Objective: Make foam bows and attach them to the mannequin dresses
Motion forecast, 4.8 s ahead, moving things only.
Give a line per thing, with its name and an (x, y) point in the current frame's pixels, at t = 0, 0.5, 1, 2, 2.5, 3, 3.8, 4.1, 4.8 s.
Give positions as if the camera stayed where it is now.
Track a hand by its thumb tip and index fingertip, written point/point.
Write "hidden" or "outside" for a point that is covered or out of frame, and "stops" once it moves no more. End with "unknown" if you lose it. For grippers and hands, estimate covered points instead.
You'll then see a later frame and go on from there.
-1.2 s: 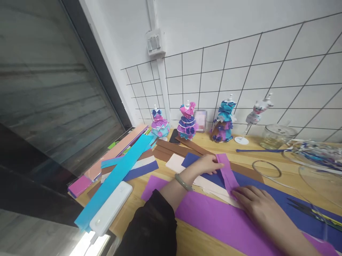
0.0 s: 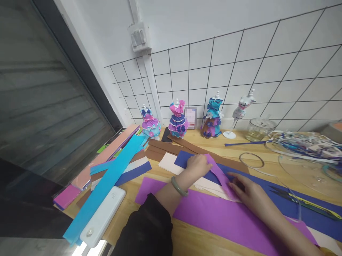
narrow purple foam strip: (221, 177) (219, 173) (202, 146) (223, 171) (219, 171) (231, 171) (223, 158) (220, 158) (222, 169)
brown foam strip: (202, 151) (202, 151) (202, 151) (275, 140) (226, 162) (220, 159) (216, 160) (216, 161) (221, 160)
left hand: (212, 167)/(207, 167) (218, 162)/(211, 172) (204, 144)/(204, 145) (224, 170)/(227, 171) (226, 172)/(238, 178) (226, 167)/(233, 170) (217, 153)/(221, 155) (207, 148)/(212, 149) (210, 145)/(223, 154)
right hand: (230, 183)/(226, 175) (227, 181)/(225, 172) (226, 175)/(220, 169) (284, 148)/(285, 136) (233, 199)/(220, 190) (232, 197)/(221, 191) (238, 184)/(233, 181) (246, 184)/(241, 182) (240, 200)/(226, 189)

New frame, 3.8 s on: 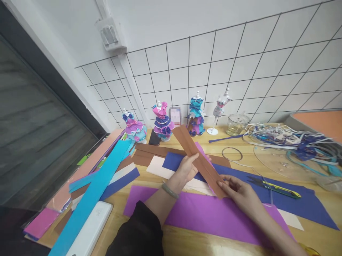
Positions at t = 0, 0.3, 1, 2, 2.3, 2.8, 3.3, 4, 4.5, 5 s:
narrow purple foam strip: (206, 158) (204, 157) (205, 169) (211, 182) (211, 185) (228, 185) (228, 183) (228, 180) (238, 190) (233, 189)
brown foam strip: (199, 161) (200, 162) (203, 161) (211, 170) (209, 168) (206, 173) (205, 175) (200, 178) (197, 180) (200, 184)
left hand: (200, 154)/(205, 155) (192, 149)/(196, 149) (193, 147)/(206, 154) (196, 150)/(202, 150) (198, 151)/(204, 151) (188, 146)/(194, 146) (190, 147)/(196, 147) (193, 154)/(192, 148) (193, 157)/(186, 150) (215, 170)/(214, 168)
right hand: (220, 182)/(217, 178) (227, 180)/(224, 178) (222, 198)/(209, 189) (217, 186)/(216, 172) (214, 187)/(212, 175) (229, 177)/(229, 181) unknown

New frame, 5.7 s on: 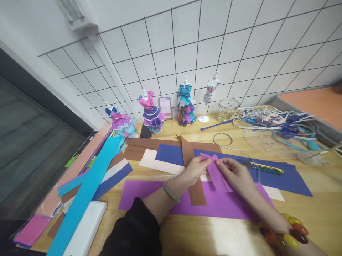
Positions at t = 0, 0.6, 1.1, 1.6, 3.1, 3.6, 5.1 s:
narrow purple foam strip: (216, 173) (199, 156) (200, 156) (200, 152) (200, 153) (200, 153) (198, 150)
yellow and black scissors: (263, 167) (253, 165) hidden hidden (217, 169) stops
left hand: (214, 159)/(217, 161) (203, 156)/(204, 154) (206, 158)/(205, 154) (207, 157)/(202, 146) (209, 157)/(204, 145) (210, 159)/(206, 147) (211, 159)/(208, 149)
right hand: (217, 163)/(216, 165) (264, 170)/(253, 164) unknown

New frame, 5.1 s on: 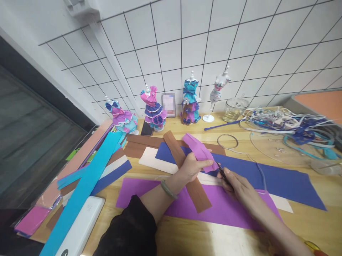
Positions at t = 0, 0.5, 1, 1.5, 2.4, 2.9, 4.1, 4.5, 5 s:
narrow purple foam strip: (201, 152) (201, 154) (203, 157) stops

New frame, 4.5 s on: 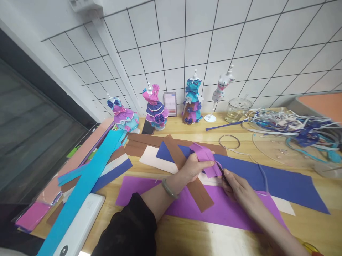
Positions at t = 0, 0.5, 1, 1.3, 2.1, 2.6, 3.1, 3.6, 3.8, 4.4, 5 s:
narrow purple foam strip: (207, 159) (206, 159) (209, 161) (209, 161) (206, 159) (209, 162) (209, 162) (209, 162) (209, 162) (209, 160) (213, 163)
yellow and black scissors: (224, 175) (223, 175) (233, 173) (232, 173) (225, 178) (225, 178) (224, 175) (224, 175) (224, 175) (223, 175) (224, 172)
left hand: (216, 164)/(215, 154) (216, 163)/(214, 152) (219, 169)/(217, 157) (217, 166)/(217, 156) (215, 163)/(212, 151) (221, 169)/(215, 153) (221, 169)/(216, 153) (222, 170)/(217, 155) (222, 170)/(217, 155) (218, 164)/(213, 155) (222, 168)/(216, 160)
right hand: (224, 171)/(228, 186) (223, 171)/(228, 186) (220, 173)/(222, 177) (221, 173)/(221, 179) (224, 172)/(230, 191) (225, 171)/(230, 192) (222, 170)/(228, 184) (222, 171)/(225, 183) (223, 171)/(225, 182) (222, 171)/(227, 184) (223, 171)/(224, 181)

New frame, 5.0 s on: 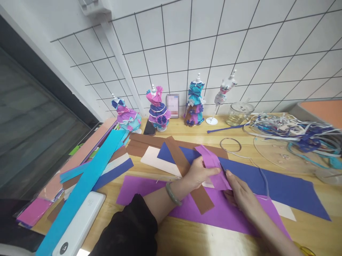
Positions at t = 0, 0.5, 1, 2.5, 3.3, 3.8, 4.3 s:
right hand: (224, 173)/(225, 184) (225, 173)/(227, 186) (225, 172)/(226, 185) (225, 173)/(223, 183) (225, 173)/(222, 183) (225, 173)/(217, 176) (225, 173)/(218, 181)

